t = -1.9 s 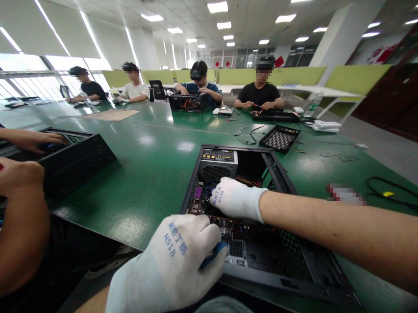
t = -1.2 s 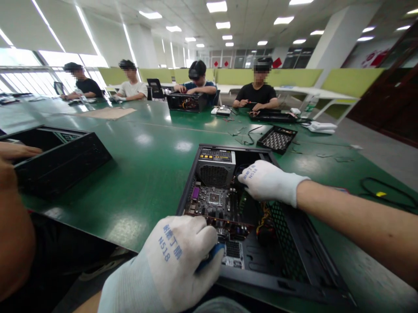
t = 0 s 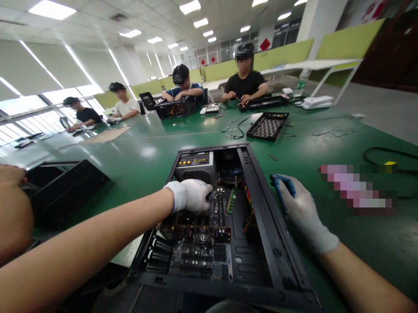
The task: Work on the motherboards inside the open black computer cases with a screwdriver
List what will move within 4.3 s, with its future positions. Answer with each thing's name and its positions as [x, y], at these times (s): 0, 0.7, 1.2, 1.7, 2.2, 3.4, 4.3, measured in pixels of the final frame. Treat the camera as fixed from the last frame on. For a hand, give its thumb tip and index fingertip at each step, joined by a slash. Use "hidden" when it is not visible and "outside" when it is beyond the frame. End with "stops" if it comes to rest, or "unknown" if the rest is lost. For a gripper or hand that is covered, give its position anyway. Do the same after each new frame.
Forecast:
right hand: [276, 180]/[272, 177] [269, 185]/[265, 183] [268, 186]/[264, 184] [267, 187]/[263, 185] [265, 188]/[262, 187] [264, 189]/[262, 188] [264, 190]/[261, 190]

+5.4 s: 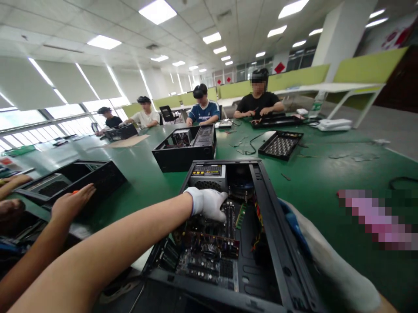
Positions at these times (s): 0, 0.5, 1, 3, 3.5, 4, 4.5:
black computer case with dark motherboard: [225, 233] hidden hidden [81, 188] stops
black computer case with blue motherboard: [186, 149] [186, 149] [186, 149] [220, 224] [232, 230] stops
square CPU cooler with black fan: hidden hidden hidden [191, 198] [201, 201] [207, 200] [221, 181]
left hand: [224, 221]/[224, 204] [188, 247]/[185, 247] [168, 253]/[174, 246] [179, 283]/[170, 272] [204, 212]/[199, 196] [207, 213]/[206, 196] [225, 194]/[219, 179]

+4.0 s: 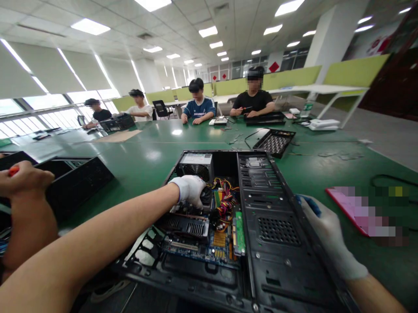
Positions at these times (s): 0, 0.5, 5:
square CPU cooler with black fan: [203, 197] [217, 177] [217, 175]
left hand: [203, 210]/[202, 192] [222, 190]/[215, 175] [205, 210]/[209, 200]

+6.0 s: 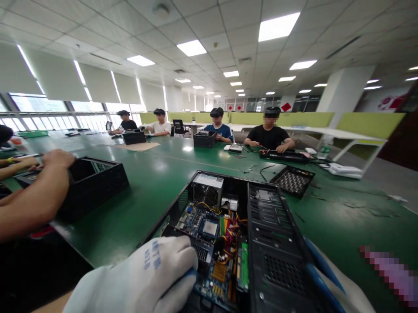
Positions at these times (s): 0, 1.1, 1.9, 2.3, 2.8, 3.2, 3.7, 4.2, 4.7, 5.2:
black computer case with blue motherboard: [232, 243] [133, 186] [102, 185] stops
black computer case with green motherboard: [204, 140] [204, 140] [204, 140] [204, 140] [217, 170] [218, 178] [223, 219] [230, 259] [231, 261] [229, 264]
CPU cooler with teal fan: hidden hidden hidden [215, 170] [215, 170] [215, 170] [215, 170] [215, 170] [216, 231] [215, 231]
left hand: [192, 269]/[191, 274] [151, 201]/[150, 198] [162, 207]/[162, 201] [203, 195]/[204, 189] [221, 175]/[218, 171] [219, 181]/[217, 179] [212, 258]/[218, 241] outside [234, 257]/[215, 227] [235, 262]/[217, 236]
right hand: [299, 253]/[290, 232] [157, 194]/[168, 183] [256, 257]/[255, 239] [268, 256]/[264, 242] [258, 263]/[256, 245] [260, 262]/[258, 244] [309, 262]/[299, 236] [288, 278]/[280, 280] [268, 266]/[291, 292] [269, 264]/[289, 289]

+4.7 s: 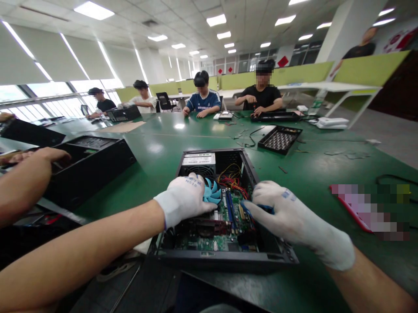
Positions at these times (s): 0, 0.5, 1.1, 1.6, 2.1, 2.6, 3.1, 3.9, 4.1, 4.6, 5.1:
CPU cooler with teal fan: [208, 192] [206, 192] [228, 179] [236, 183] [229, 173] stops
left hand: [218, 206]/[201, 186] [220, 210]/[205, 194] [242, 199]/[226, 170] [248, 199]/[232, 175] [235, 177]/[229, 164] [227, 183]/[221, 174] [208, 205]/[214, 196] [211, 200]/[215, 191] stops
right hand: [241, 204]/[260, 220] [241, 203]/[258, 218] [242, 203]/[259, 217] [244, 202]/[259, 218] [243, 203]/[261, 218] [243, 203]/[261, 218] [281, 191]/[274, 185] [268, 197]/[265, 193] [267, 196]/[264, 193] stops

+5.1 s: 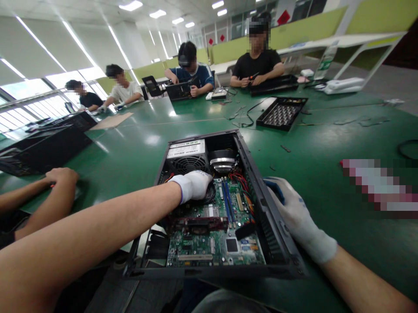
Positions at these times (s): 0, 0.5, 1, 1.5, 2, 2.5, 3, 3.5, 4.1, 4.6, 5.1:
black computer case with green motherboard: [210, 209] [211, 209] [211, 208] [211, 206] [211, 206] [212, 206] [212, 205] [212, 205] [204, 213] [126, 190] [79, 175]
left hand: [207, 196]/[210, 185] [206, 197]/[207, 185] [206, 200]/[207, 187] [207, 201]/[207, 186] [205, 200]/[206, 187] [204, 199]/[207, 185] [204, 199]/[207, 186] [205, 202]/[209, 185] [198, 190]/[199, 184] unknown
right hand: [264, 187]/[261, 183] [264, 189]/[261, 184] [261, 190]/[259, 185] [266, 186]/[260, 184] [263, 190]/[256, 189] [262, 191]/[255, 190] [262, 191]/[255, 189] [262, 191]/[254, 189] [255, 199]/[246, 174] unknown

